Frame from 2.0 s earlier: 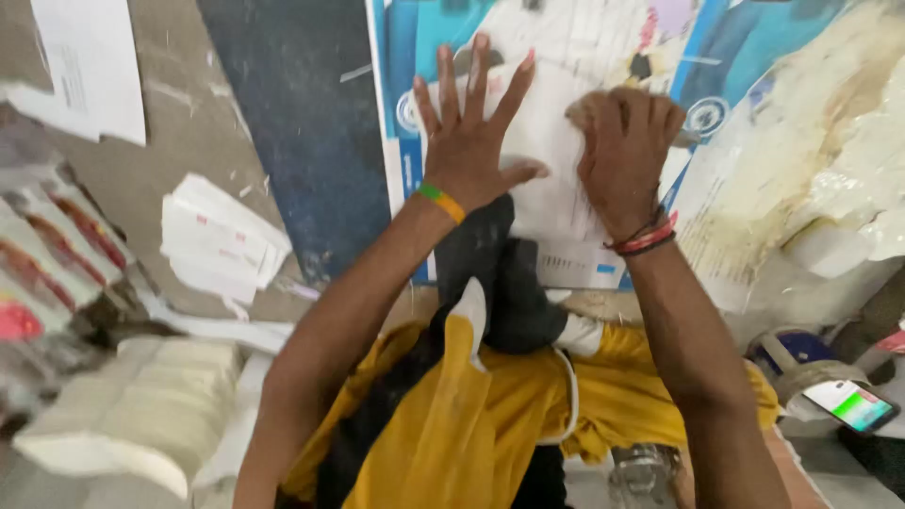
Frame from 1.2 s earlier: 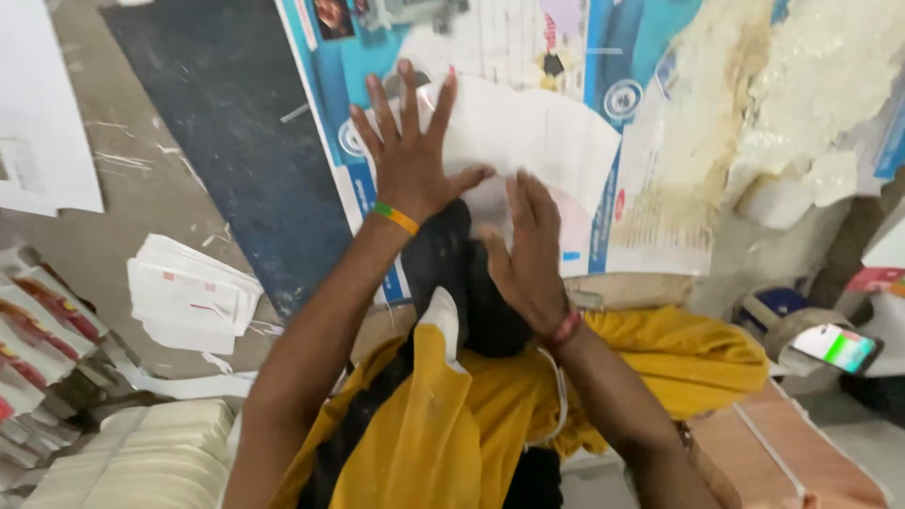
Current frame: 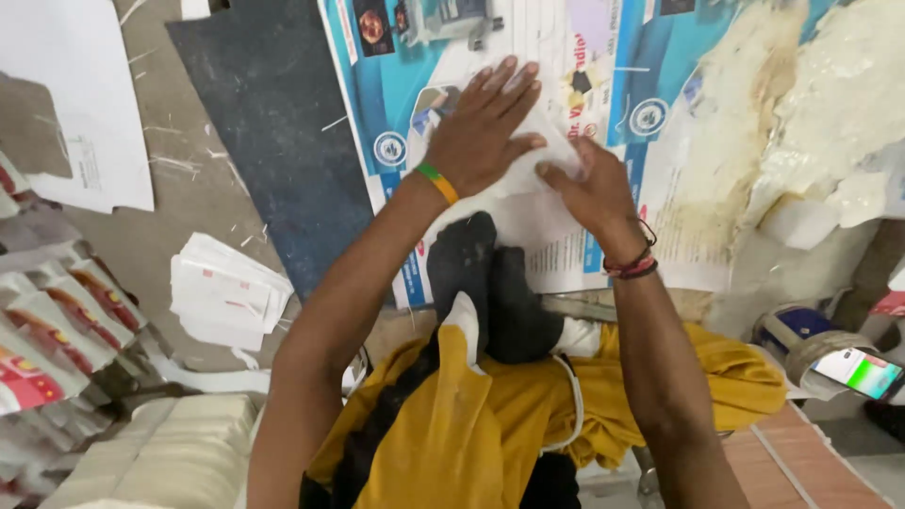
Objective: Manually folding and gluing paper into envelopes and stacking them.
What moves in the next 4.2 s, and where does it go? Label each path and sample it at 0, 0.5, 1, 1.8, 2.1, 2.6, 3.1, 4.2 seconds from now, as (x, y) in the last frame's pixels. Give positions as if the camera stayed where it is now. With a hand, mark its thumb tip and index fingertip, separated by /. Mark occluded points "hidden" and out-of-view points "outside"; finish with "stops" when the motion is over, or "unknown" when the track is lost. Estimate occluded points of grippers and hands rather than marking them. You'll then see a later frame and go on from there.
first stack of white and red envelopes: (520, 177) (551, 174) (531, 239) (549, 242) (544, 230) (526, 209) (527, 210) (546, 206)
left hand: (534, 148)/(528, 86) (502, 197)/(485, 155) (483, 239)/(469, 155) (496, 160)/(463, 97) (495, 202)/(489, 156) (507, 194)/(514, 172) (539, 201)/(508, 191) (503, 236)/(467, 155)
right hand: (543, 165)/(572, 141) (607, 198)/(599, 165) (631, 232)/(599, 169) (634, 199)/(598, 159) (595, 235)/(638, 173) (496, 244)/(546, 160) (510, 263)/(530, 226) (626, 251)/(617, 187)

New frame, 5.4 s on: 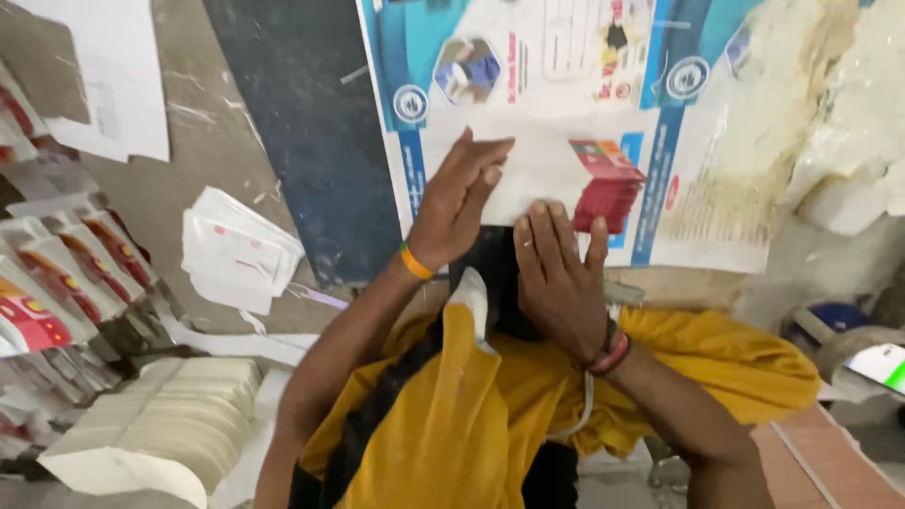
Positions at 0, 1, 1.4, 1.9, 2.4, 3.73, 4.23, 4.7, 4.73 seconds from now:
first stack of white and red envelopes: (559, 184) (561, 79) (575, 162) (516, 172) (515, 64) hidden hidden outside outside
smartphone with lit screen: (880, 366) (880, 366) (880, 366) (880, 366) (880, 366) (880, 366) (880, 366) (860, 314) (877, 320)
small blue plastic tub: (834, 339) (834, 339) (834, 339) (834, 339) (834, 339) (834, 339) (834, 339) (827, 280) (837, 287)
left hand: (496, 171)/(510, 144) (567, 219)/(570, 133) (528, 179)/(521, 98) (499, 183)/(493, 166) (401, 104)/(392, 48) unknown
right hand: (529, 261)/(524, 222) (581, 103)/(627, 57) (563, 202)/(571, 181) (549, 216)/(561, 193) (538, 76)/(538, 45) (470, 34)/outside outside (797, 307)/(795, 320) (807, 306)/(806, 321)

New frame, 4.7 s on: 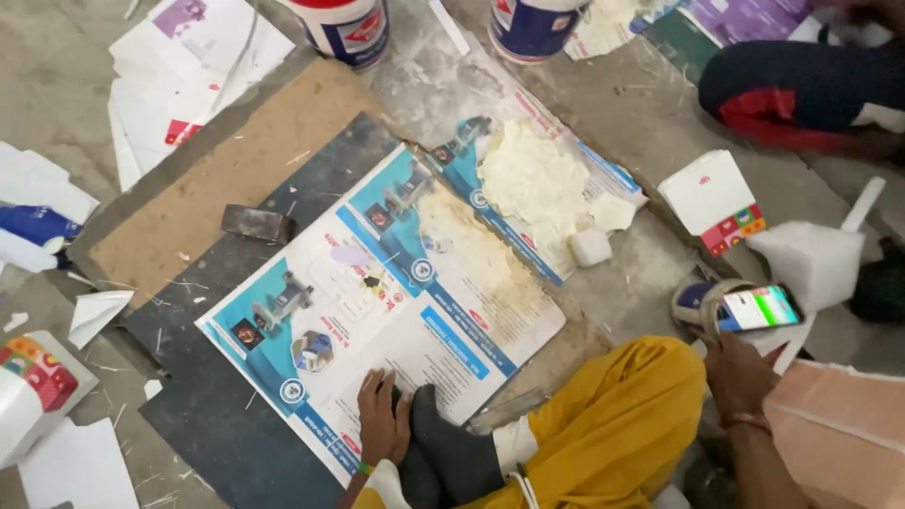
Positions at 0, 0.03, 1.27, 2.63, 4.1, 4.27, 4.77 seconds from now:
second stack of white and red envelopes: (713, 202) (713, 202) (713, 202) hidden (349, 340) (369, 339) (345, 333)
smartphone with lit screen: (756, 308) (766, 305) (455, 10) (461, 29) stops
small blue plastic tub: (707, 304) (716, 305) (432, 42) (454, 53) stops
large white foam piece: (812, 264) (812, 264) (812, 264) (812, 264) (812, 264) (812, 264) (812, 239)
left hand: (404, 390)/(390, 368) (403, 392)/(389, 369) (367, 357)/(357, 338) (381, 370)/(377, 355) (357, 373)/(362, 344) (345, 431)/(360, 400) (318, 376)/(326, 349)
right hand: (708, 337)/(721, 346) (710, 333)/(723, 342) (409, 4)/outside unknown

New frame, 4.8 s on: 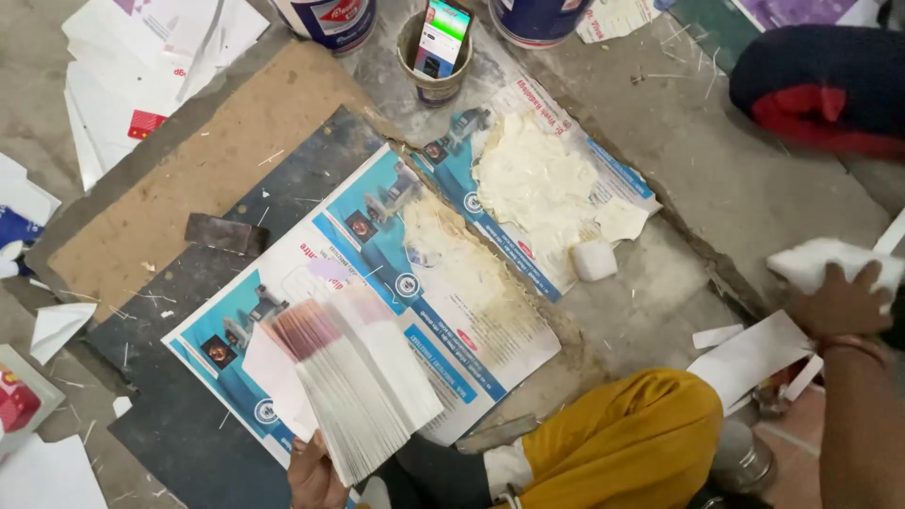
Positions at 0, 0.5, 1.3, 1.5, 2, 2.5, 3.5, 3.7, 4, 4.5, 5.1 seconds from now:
second stack of white and red envelopes: (346, 379) (358, 384) (340, 419) (329, 450) (341, 439) (356, 432) (357, 451) (362, 464) (361, 382) (370, 386) (362, 374)
large white foam piece: (834, 266) (892, 413) hidden hidden hidden hidden (831, 372) stops
left hand: (319, 432)/(326, 401) (343, 431)/(344, 396) (364, 452)/(353, 430) (358, 465)/(338, 425) (374, 468)/(363, 435) (321, 470)/(321, 423) (335, 434)/(363, 411) (332, 441)/(339, 416) (352, 394)/(343, 371) (412, 404)/(371, 342) (408, 394)/(367, 327)
right hand: (781, 272)/(846, 243) (742, 324)/(767, 290) (387, 386)/(402, 376) (379, 388)/(369, 389) (419, 371)/(372, 374) (425, 393)/(390, 364) (363, 502)/(373, 454) (389, 453)/(380, 444) (412, 358)/(410, 332) (397, 378)/(405, 351) (399, 360)/(396, 346)

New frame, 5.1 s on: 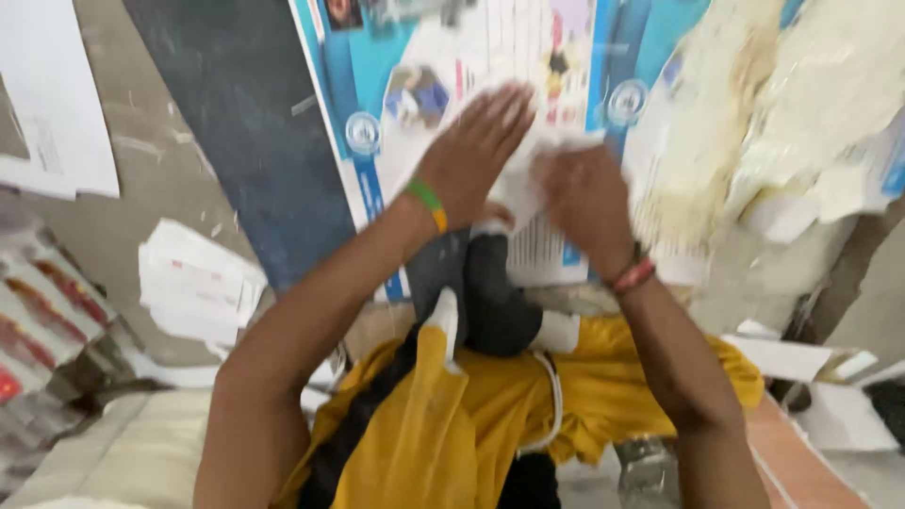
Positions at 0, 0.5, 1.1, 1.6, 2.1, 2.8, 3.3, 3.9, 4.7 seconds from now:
second stack of white and red envelopes: (523, 177) (449, 185) (469, 188) (450, 186) (456, 182) (497, 160) (493, 171) (557, 138) (561, 147)
dark rectangular block: hidden hidden outside (321, 68) hidden hidden hidden hidden hidden
left hand: (514, 215)/(531, 104) (524, 250)/(521, 146) (522, 257)/(521, 183) (528, 262)/(519, 187) (464, 235)/(452, 167) (513, 206)/(505, 110) (517, 235)/(515, 125) (546, 211)/(584, 91) (533, 198)/(595, 93)
right hand: (534, 173)/(546, 155) (469, 113)/(495, 34) outside (424, 115)/(479, 59) (498, 119)/(535, 67) (525, 161)/(546, 165) (536, 158)/(543, 158) (600, 135)/(618, 167) (586, 119)/(597, 131)

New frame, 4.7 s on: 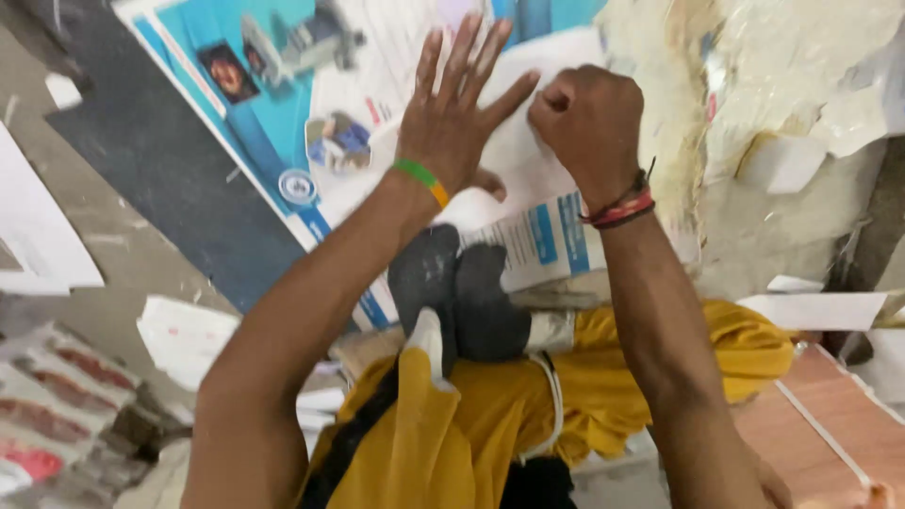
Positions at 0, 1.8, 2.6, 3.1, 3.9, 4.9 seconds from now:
second stack of white and red envelopes: (509, 141) (497, 122) (476, 113) (454, 127) (466, 102) (480, 109)
small white glue sponge: (781, 163) (746, 150) (512, 97) (487, 90) (550, 48) (563, 85)
left hand: (494, 200)/(535, 72) (483, 175)/(455, 119) (502, 173)/(412, 78) (497, 179)/(413, 79) (504, 201)/(421, 104) (500, 171)/(406, 74)
right hand: (529, 105)/(543, 118) (723, 156)/(726, 117) (536, 111)/(542, 55) (528, 124)/(487, 89) (569, 124)/(589, 65) (591, 114)/(572, 69)

